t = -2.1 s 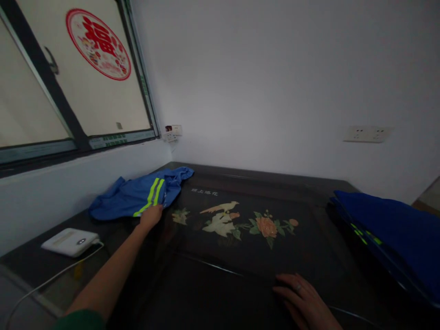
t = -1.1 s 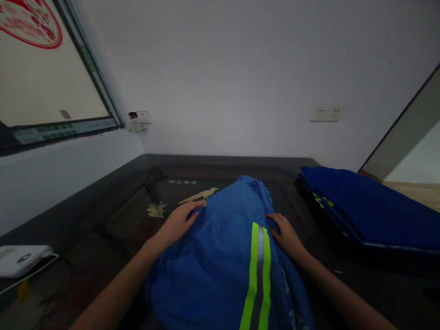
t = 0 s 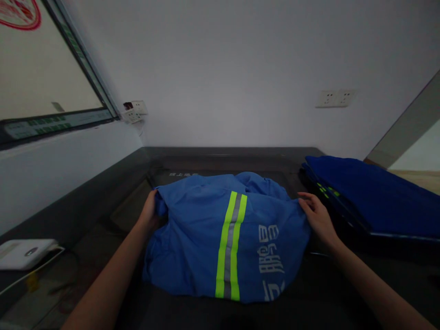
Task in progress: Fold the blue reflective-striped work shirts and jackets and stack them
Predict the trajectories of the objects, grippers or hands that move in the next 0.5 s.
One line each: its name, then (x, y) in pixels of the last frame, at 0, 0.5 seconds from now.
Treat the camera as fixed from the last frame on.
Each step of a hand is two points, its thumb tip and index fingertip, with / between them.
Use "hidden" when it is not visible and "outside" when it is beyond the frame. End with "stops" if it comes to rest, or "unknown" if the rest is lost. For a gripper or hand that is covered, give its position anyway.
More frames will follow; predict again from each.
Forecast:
blue short-sleeved work shirt with reflective stripes: (223, 237) (227, 245)
right hand: (299, 200)/(298, 195) (265, 231)/(258, 225)

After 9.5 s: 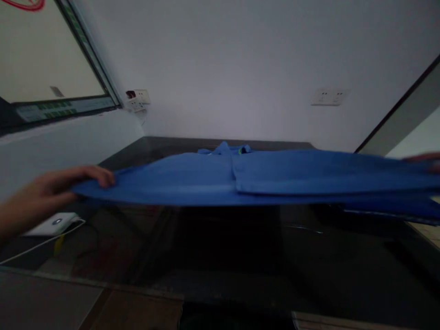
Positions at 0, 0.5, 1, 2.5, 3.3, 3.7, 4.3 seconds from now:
blue short-sleeved work shirt with reflective stripes: (234, 176) (235, 220) (232, 219) (234, 221) (234, 220) (234, 222) (233, 228)
left hand: (100, 207)/(107, 207) (118, 280)/(136, 281) (166, 240)/(169, 239) (212, 309)/(212, 308) (223, 309)/(221, 302) (218, 303)/(217, 302) outside/(217, 313)

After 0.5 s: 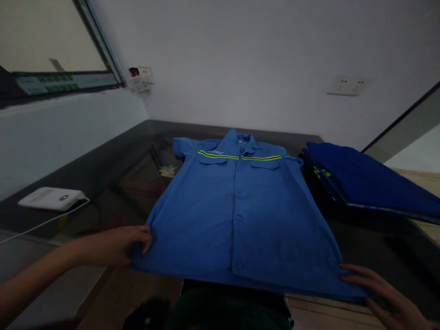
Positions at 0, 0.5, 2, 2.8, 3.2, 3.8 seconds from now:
left hand: (126, 252)/(143, 254) (171, 220)/(174, 219) (214, 283)/(214, 282) (223, 284)/(221, 278) (220, 278)/(218, 278) (219, 305)/(218, 287)
right hand: (357, 296)/(343, 282) (338, 263)/(327, 252) (258, 282)/(248, 278) (244, 274)/(238, 282) (248, 275)/(239, 280) (231, 305)/(234, 296)

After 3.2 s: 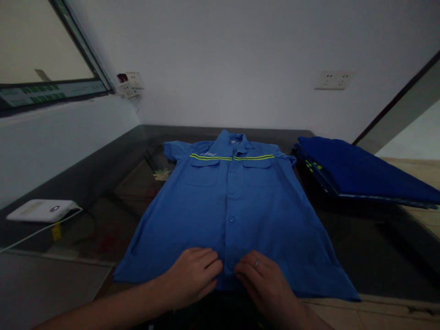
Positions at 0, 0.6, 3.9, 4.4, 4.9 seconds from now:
left hand: (216, 277)/(214, 277) (216, 304)/(215, 286) (182, 161)/(180, 157) stops
right hand: (242, 272)/(234, 277) (229, 303)/(232, 294) (303, 157)/(304, 150) (299, 163)/(301, 161) (301, 157)/(302, 146)

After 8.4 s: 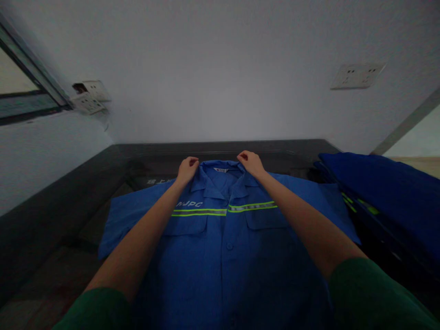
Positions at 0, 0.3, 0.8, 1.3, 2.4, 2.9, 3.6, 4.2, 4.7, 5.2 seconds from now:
left hand: (199, 163)/(200, 161) (212, 162)/(212, 160) (208, 162)/(207, 160) (199, 170)/(208, 171) (219, 193)/(224, 186) (213, 176)/(217, 172) (213, 177)/(210, 165) (242, 181)/(244, 174) (242, 186)/(243, 175) (215, 163)/(223, 160)
right hand: (237, 159)/(237, 159) (233, 164)/(233, 162) (239, 161)/(237, 159) (246, 164)/(239, 163) (226, 200)/(223, 194) (229, 182)/(228, 178) (235, 168)/(232, 162) (235, 165)/(234, 165) (235, 159)/(233, 161) (233, 164)/(232, 164)

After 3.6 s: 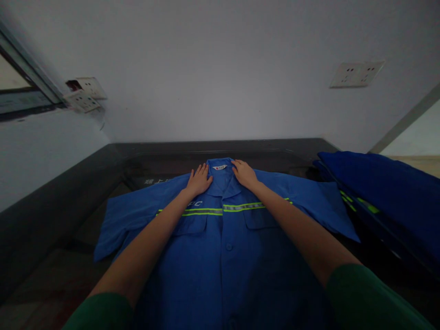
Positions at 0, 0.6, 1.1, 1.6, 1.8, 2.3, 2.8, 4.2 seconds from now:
blue short-sleeved work shirt with reflective stripes: (226, 253) (227, 252) (227, 253) (226, 251) (225, 253) (225, 251) (226, 253) (228, 293)
left hand: (212, 176)/(209, 165) (242, 181)/(244, 173) (241, 185)/(243, 175) (214, 163)/(222, 160) (203, 167)/(209, 166) (210, 166)/(211, 162) (212, 180)/(211, 171) (144, 199)/(148, 186)
right hand: (235, 167)/(231, 162) (234, 165)/(233, 165) (235, 158)/(233, 160) (232, 163)/(231, 163) (234, 164)/(231, 165) (234, 165)/(232, 162) (232, 178)/(233, 168) (211, 210)/(211, 196)

